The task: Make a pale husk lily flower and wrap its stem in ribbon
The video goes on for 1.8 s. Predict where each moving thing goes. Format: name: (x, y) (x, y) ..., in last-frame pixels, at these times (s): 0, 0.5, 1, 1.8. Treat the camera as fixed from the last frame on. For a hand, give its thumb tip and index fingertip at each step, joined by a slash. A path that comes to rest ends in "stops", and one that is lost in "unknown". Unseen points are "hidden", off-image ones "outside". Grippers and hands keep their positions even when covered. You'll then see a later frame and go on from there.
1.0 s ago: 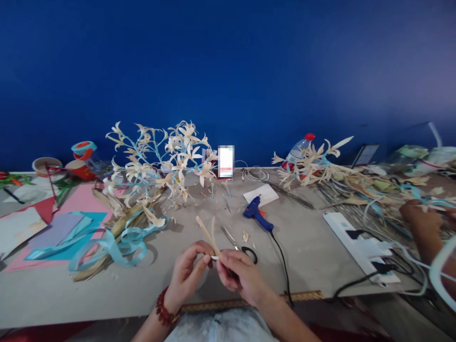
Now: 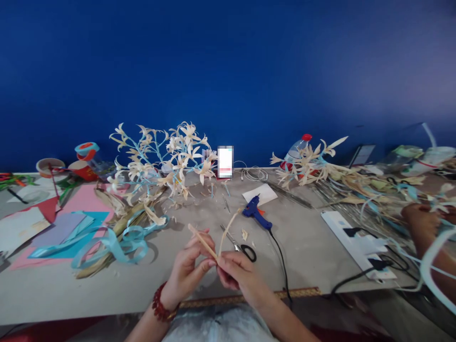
straight husk-wrapped stem: (204, 244) (209, 241) (216, 236) (224, 228)
thin pale husk strip: (224, 235) (224, 241) (220, 257) (223, 251)
right hand: (219, 257)/(222, 278) (223, 257)/(228, 279) (229, 253)/(235, 280) (234, 242)/(239, 269)

